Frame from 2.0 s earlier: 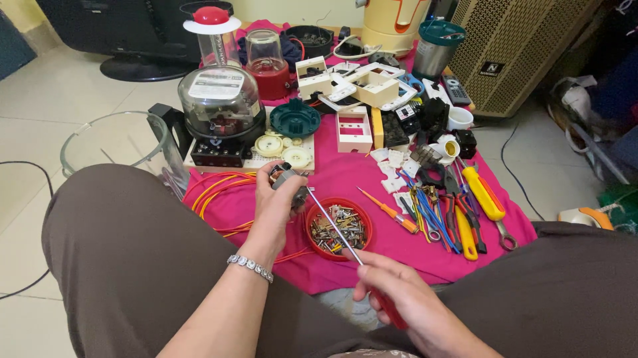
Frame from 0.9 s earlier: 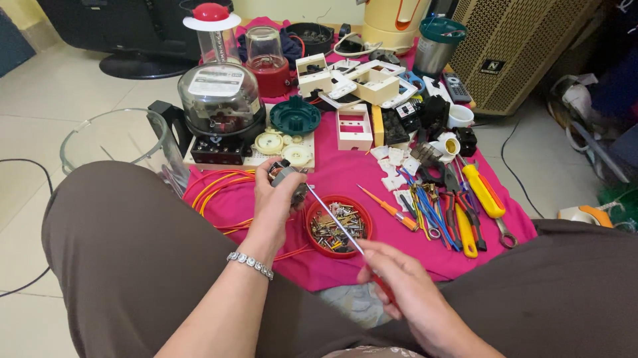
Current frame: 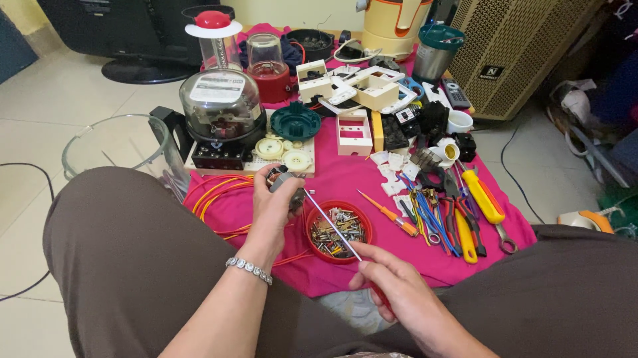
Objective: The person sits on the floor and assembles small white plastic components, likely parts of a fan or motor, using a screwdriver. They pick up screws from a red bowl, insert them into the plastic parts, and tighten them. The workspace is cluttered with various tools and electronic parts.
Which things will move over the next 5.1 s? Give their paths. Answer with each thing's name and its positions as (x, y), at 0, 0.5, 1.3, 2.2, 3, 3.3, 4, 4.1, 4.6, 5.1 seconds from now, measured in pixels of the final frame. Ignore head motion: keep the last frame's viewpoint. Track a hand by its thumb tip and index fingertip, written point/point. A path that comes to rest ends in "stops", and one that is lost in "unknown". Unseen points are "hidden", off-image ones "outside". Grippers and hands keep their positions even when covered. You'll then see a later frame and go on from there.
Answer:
small metal electric motor: (287, 187) (293, 191) (297, 194) (304, 193) (304, 194) (301, 195) (306, 197) (307, 198) (284, 192) (281, 189)
long red-handled screwdriver: (354, 254) (356, 247) (365, 248) (368, 245) (368, 246) (380, 226) (348, 197) (349, 198) (348, 204) (360, 213)
left hand: (298, 183)/(280, 162) (278, 173)/(283, 163) (289, 175)/(291, 167) (302, 180)/(303, 167) (300, 179)/(303, 171) (304, 174)/(302, 170) (311, 181)/(307, 173) (313, 183)/(308, 174) (271, 163)/(268, 175) (267, 157)/(282, 174)
right hand: (367, 263)/(352, 246) (375, 267)/(359, 252) (376, 273)/(365, 259) (381, 256)/(368, 259) (371, 258)/(369, 259) (359, 228)/(356, 233) (329, 202)/(330, 203) (331, 205)/(331, 205) (335, 217)/(337, 216) (358, 222)/(351, 204)

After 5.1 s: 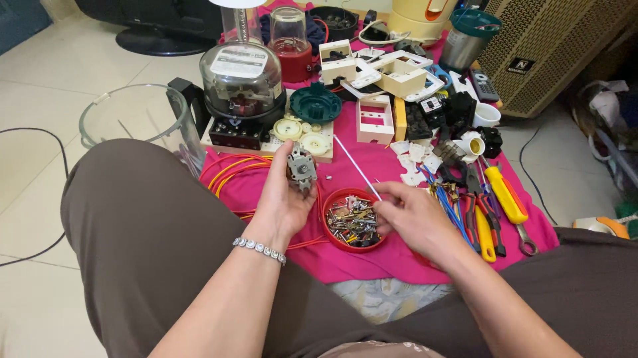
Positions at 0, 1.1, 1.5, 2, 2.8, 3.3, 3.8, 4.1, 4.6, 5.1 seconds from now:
long red-handled screwdriver: (380, 200) (369, 224) (370, 222) (359, 242) (360, 240) (352, 213) (368, 230) (363, 216) (373, 222) (368, 229)
left hand: (290, 135)/(301, 154) (276, 148)/(296, 153) (280, 148)/(297, 149) (283, 138)/(298, 149) (293, 145)/(290, 152) (292, 147)/(288, 156) (293, 139)/(292, 137) (295, 141)/(292, 144) (277, 144)/(286, 144) (277, 145)/(289, 147)
right hand: (379, 208)/(370, 190) (378, 253)/(368, 221) (378, 250)/(369, 220) (373, 256)/(354, 240) (359, 262)/(349, 228) (371, 249)/(360, 210) (386, 238)/(364, 220) (380, 253)/(370, 214) (379, 244)/(375, 215) (382, 249)/(367, 235)

